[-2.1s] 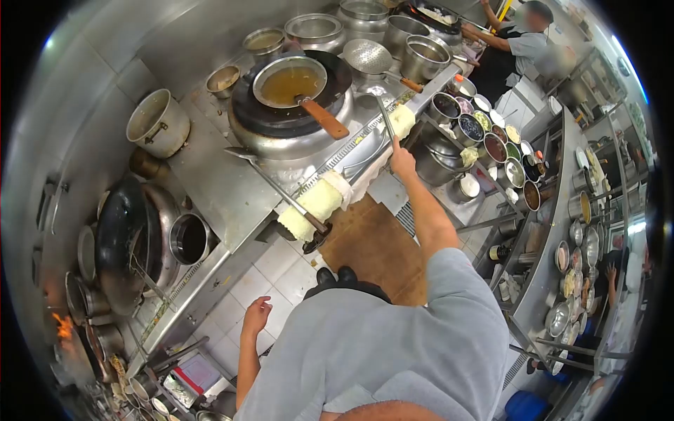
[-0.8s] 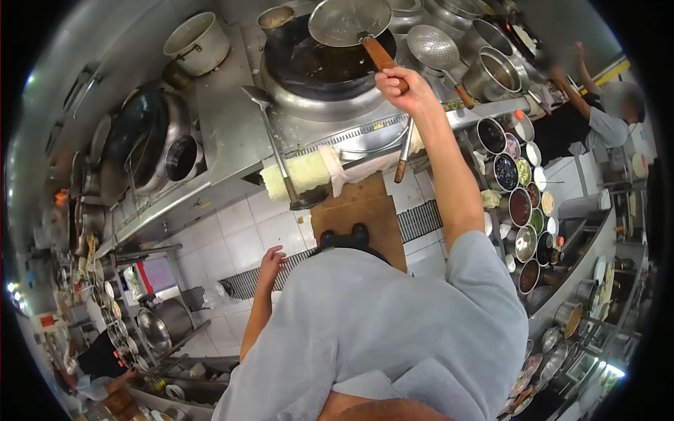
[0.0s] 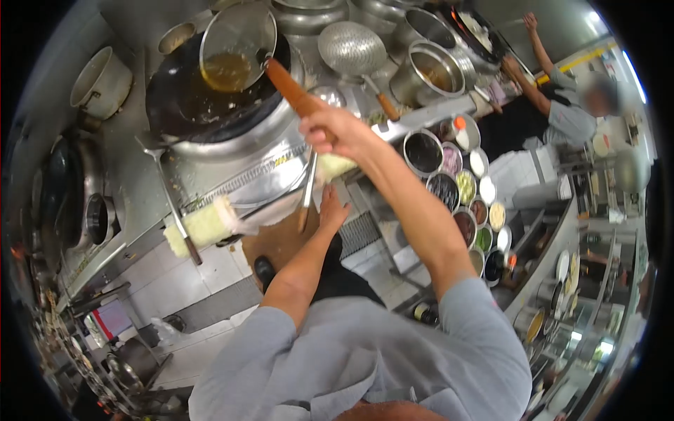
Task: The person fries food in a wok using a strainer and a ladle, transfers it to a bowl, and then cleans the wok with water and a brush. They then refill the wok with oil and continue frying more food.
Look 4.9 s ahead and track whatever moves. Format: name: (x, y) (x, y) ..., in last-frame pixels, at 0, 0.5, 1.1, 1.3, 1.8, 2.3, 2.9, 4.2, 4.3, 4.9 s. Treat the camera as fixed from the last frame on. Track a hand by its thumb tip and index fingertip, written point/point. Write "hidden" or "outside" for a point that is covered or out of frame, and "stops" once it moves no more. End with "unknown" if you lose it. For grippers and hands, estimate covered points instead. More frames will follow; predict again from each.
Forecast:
mesh strainer with wooden handle: (249, 55) (258, 16) (221, 64) (200, 81) (253, 15) (219, 86) (158, 24) (233, 50) (221, 62) (202, 40)
left hand: (350, 204)/(335, 184) (350, 206)/(343, 184) (198, 283)/(203, 276) (211, 288)/(214, 285) (226, 333)/(228, 330) (213, 323)/(214, 319) (216, 338)/(216, 334) (151, 309)/(148, 303) (158, 319)/(156, 313) (231, 339)/(227, 338)
right hand: (307, 125)/(300, 105) (340, 97)/(335, 65) (278, 140)/(274, 125) (254, 163)/(249, 147) (301, 130)/(304, 84) (201, 169)/(209, 166) (130, 84)/(137, 77) (249, 146)/(252, 118) (241, 151)/(242, 131) (231, 147)/(237, 108)

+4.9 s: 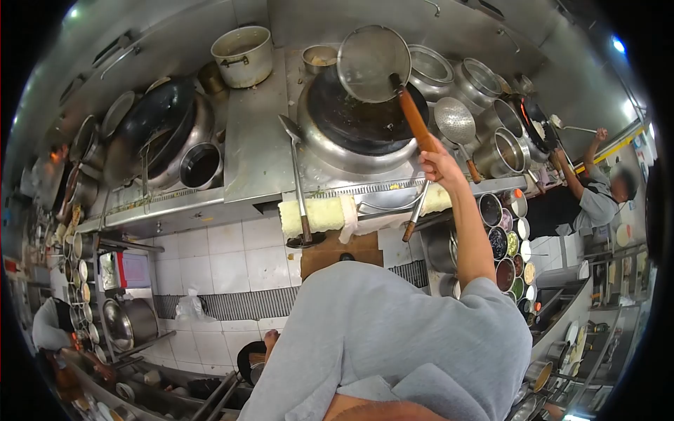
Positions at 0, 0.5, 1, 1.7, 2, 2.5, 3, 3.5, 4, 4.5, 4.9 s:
mesh strainer with wooden handle: (381, 74) (402, 79) (375, 97) (418, 76) (399, 104) (358, 92) (347, 14) (286, 1) (133, 135) (161, 152) hidden
left hand: (280, 330)/(276, 328) (272, 302)/(270, 299) (276, 320)/(274, 319) (274, 315)/(272, 312) (275, 310)/(274, 308) (278, 319)/(275, 317) (281, 337)/(279, 333) (290, 350)/(290, 347) (229, 297)/(229, 293) (293, 275)/(282, 284) (440, 274)/(435, 271)
right hand: (424, 154)/(426, 134) (449, 158)/(449, 135) (414, 160)/(412, 154) (460, 160)/(464, 137) (445, 174)/(442, 161) (410, 147)/(405, 146) (373, 70)/(373, 53) (315, 64)/(314, 45) (186, 156)/(180, 141) (315, 272)/(308, 259) (451, 360)/(461, 353)

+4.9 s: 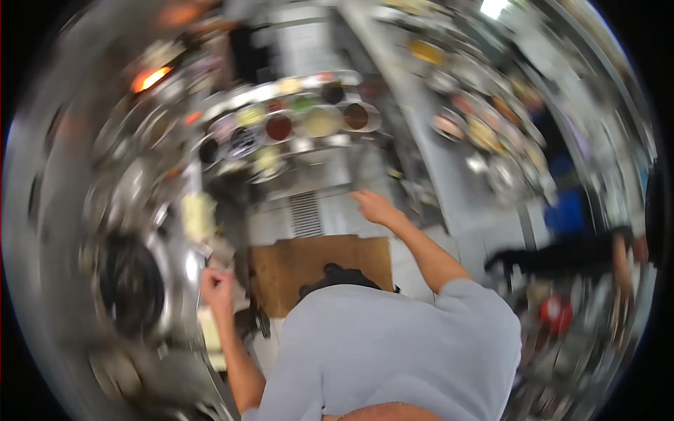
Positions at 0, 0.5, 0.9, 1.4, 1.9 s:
small steel bowl with slab of meat: (448, 125) (448, 125) (448, 125) (448, 123) (462, 166)
left hand: (226, 271)/(221, 281) (395, 117)/(405, 107) (435, 210)/(441, 204) (446, 129)/(437, 134) (451, 168)/(450, 163)
right hand: (360, 208)/(353, 194) (428, 262)/(430, 250) (473, 226)/(479, 217) (477, 197)/(482, 191) (483, 194)/(496, 187)

